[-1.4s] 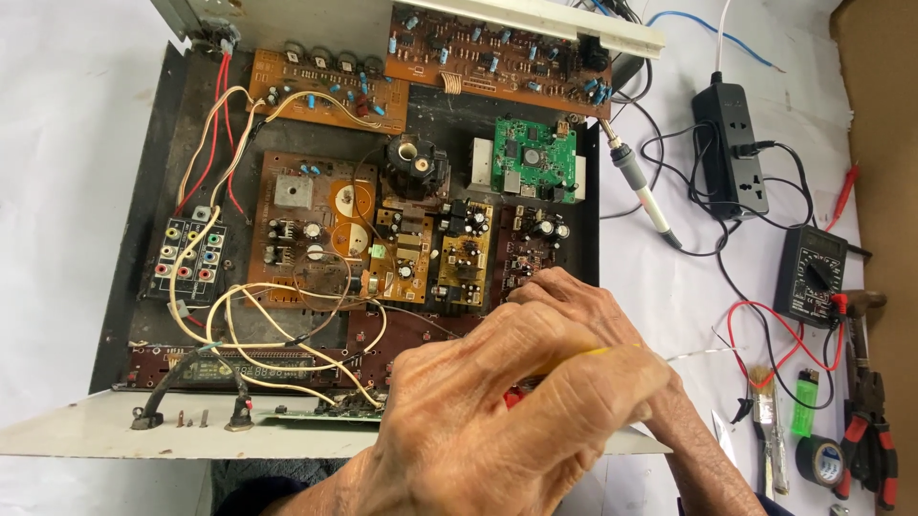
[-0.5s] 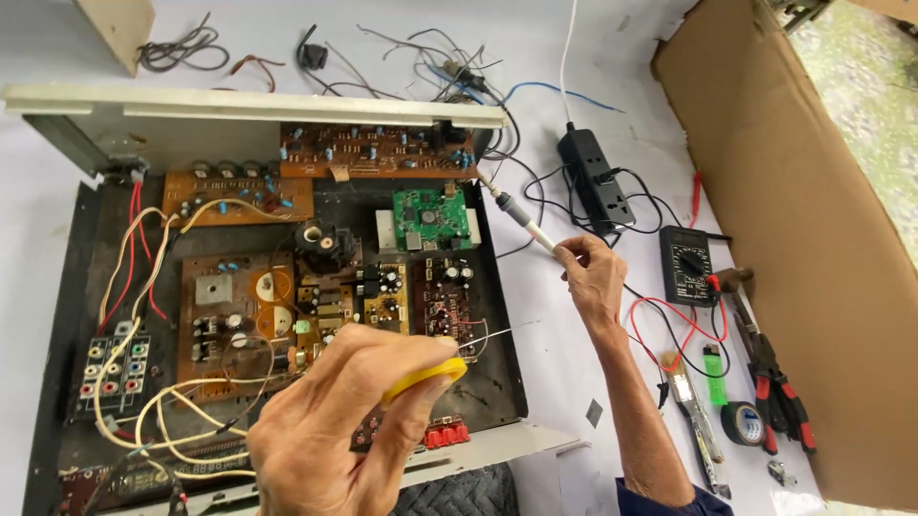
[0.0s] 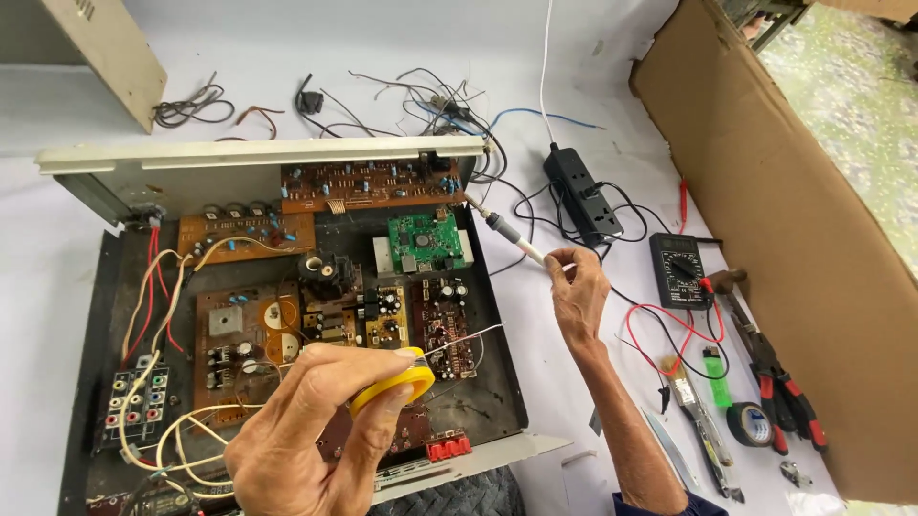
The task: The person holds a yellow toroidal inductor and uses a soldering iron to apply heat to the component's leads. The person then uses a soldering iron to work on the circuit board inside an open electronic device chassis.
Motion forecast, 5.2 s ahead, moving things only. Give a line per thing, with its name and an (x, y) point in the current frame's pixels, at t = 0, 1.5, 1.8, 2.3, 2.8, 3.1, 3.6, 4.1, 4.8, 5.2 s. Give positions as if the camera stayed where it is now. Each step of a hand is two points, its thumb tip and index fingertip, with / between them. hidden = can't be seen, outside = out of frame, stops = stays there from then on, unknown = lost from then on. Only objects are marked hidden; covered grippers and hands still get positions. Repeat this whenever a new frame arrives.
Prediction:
yellow solder wire spool: (393, 384) (374, 402) (384, 408) (383, 400) (384, 389) (388, 376) (414, 365) (374, 373) stops
grey and white soldering iron: (518, 239) (525, 242) (528, 245) (525, 239) (583, 249) (562, 249) (519, 289) (501, 293) (445, 292) (434, 296)
left hand: (405, 380)/(406, 353) (378, 395)/(377, 366) (386, 404)/(383, 368) (400, 397)/(390, 365) (401, 389)/(399, 357) (408, 376)/(409, 344) (404, 373)/(423, 340) (377, 363)/(394, 357) stops
right hand: (549, 260)/(550, 260) (560, 256)/(540, 267) (561, 255)/(552, 253) (528, 239)/(527, 247) (604, 237)/(601, 240) (601, 228)/(600, 232) (563, 256)/(559, 251) (530, 273)/(524, 266) (486, 290)/(474, 280) (466, 298)/(459, 289)

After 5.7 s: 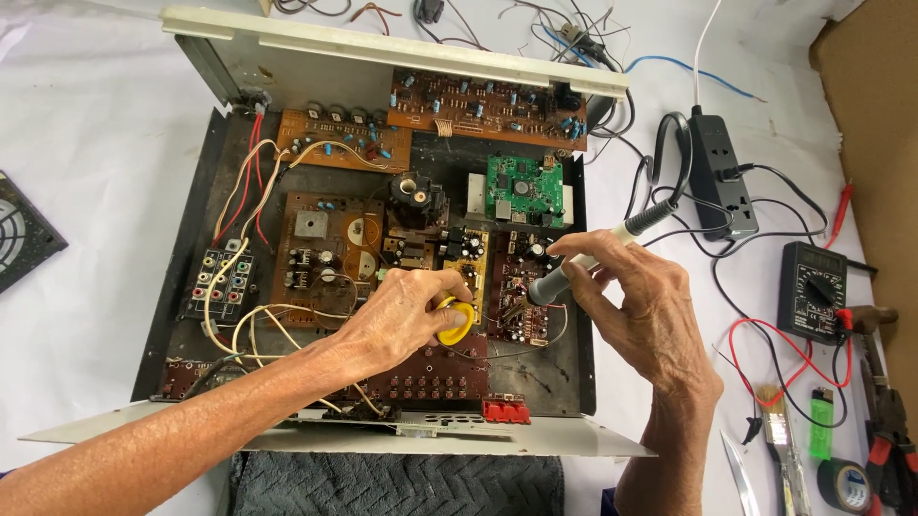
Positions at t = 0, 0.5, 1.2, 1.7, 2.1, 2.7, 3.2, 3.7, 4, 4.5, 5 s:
grey and white soldering iron: (584, 264) (577, 265) (573, 268) (562, 267) (563, 265) (561, 263) (555, 260) (565, 255) (557, 255) stops
left hand: (465, 315)/(467, 306) (465, 319)/(465, 310) (464, 325)/(464, 317) (467, 329)/(466, 319) (468, 327)/(465, 322) (468, 329)/(462, 328) (468, 331)/(461, 325) (468, 330)/(462, 325) (468, 331)/(464, 322) (467, 331)/(464, 322) (468, 331)/(459, 329)
right hand: (567, 268)/(558, 253) (559, 272)/(549, 258) (550, 277)/(536, 262) (541, 282)/(521, 256) (547, 285)/(534, 262) (536, 277)/(522, 268) (529, 280)/(518, 249) (546, 269)/(530, 256) (539, 270)/(524, 267) (533, 271)/(515, 266) (535, 269)/(515, 261)

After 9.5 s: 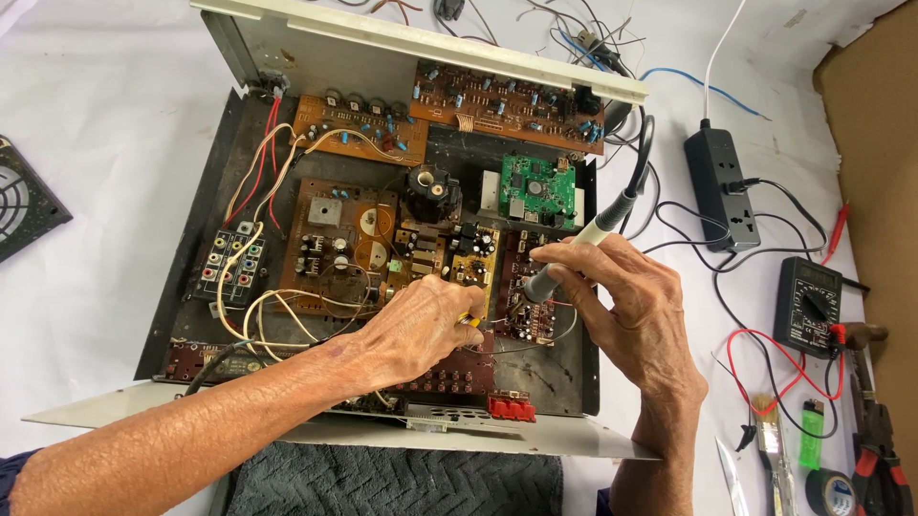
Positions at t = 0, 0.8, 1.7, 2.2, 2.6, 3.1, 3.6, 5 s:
grey and white soldering iron: (575, 249) (572, 250) (571, 249) (568, 250) (571, 251) (567, 253) (570, 241) (604, 259)
right hand: (554, 266)/(538, 252) (548, 268)/(534, 252) (548, 267)/(533, 256) (546, 267)/(529, 256) (547, 268)/(532, 254) (547, 271)/(529, 244) (550, 270)/(548, 257) (577, 273)/(592, 243)

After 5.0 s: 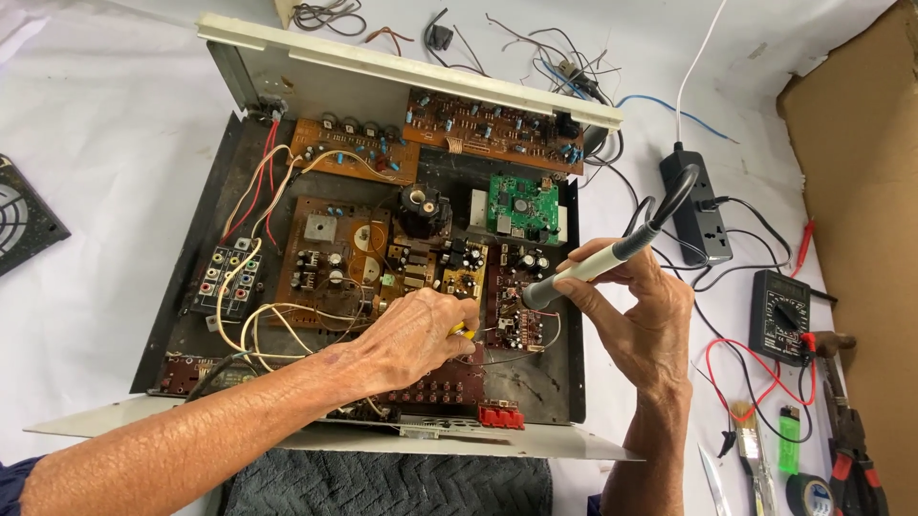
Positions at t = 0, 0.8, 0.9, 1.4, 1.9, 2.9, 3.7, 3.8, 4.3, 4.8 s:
grey and white soldering iron: (584, 269) (575, 278) (576, 277) (569, 271) (561, 276) (556, 280) (551, 283) (552, 283) (550, 288) (546, 289)
left hand: (473, 342)/(460, 346) (473, 343)/(467, 343) (473, 343)/(468, 343) (478, 323)/(462, 329) (481, 323)/(471, 329) (477, 324)/(458, 330) (476, 322)/(454, 333) (476, 322)/(454, 333) (474, 326)/(460, 335) (473, 327)/(462, 333)
right hand: (560, 282)/(573, 254) (554, 292)/(569, 261) (557, 293)/(573, 260) (546, 286)/(560, 256) (537, 291)/(552, 263) (534, 297)/(544, 266) (526, 303)/(535, 272) (528, 303)/(534, 272) (525, 307)/(533, 276) (521, 306)/(529, 278)

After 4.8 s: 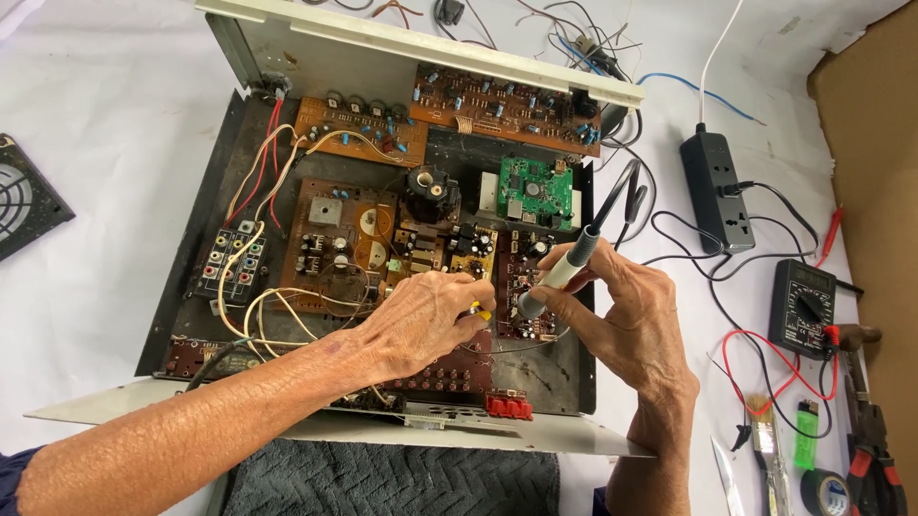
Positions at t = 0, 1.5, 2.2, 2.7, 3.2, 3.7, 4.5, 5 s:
grey and white soldering iron: (559, 277) (682, 291) (636, 297) (630, 299) (623, 304) (624, 304) (619, 305) (626, 307)
right hand: (533, 294)/(541, 265) (715, 279)/(726, 276) (629, 297)/(655, 283) (613, 296)/(640, 281) (604, 301)/(632, 284) (609, 305)/(646, 294) stops

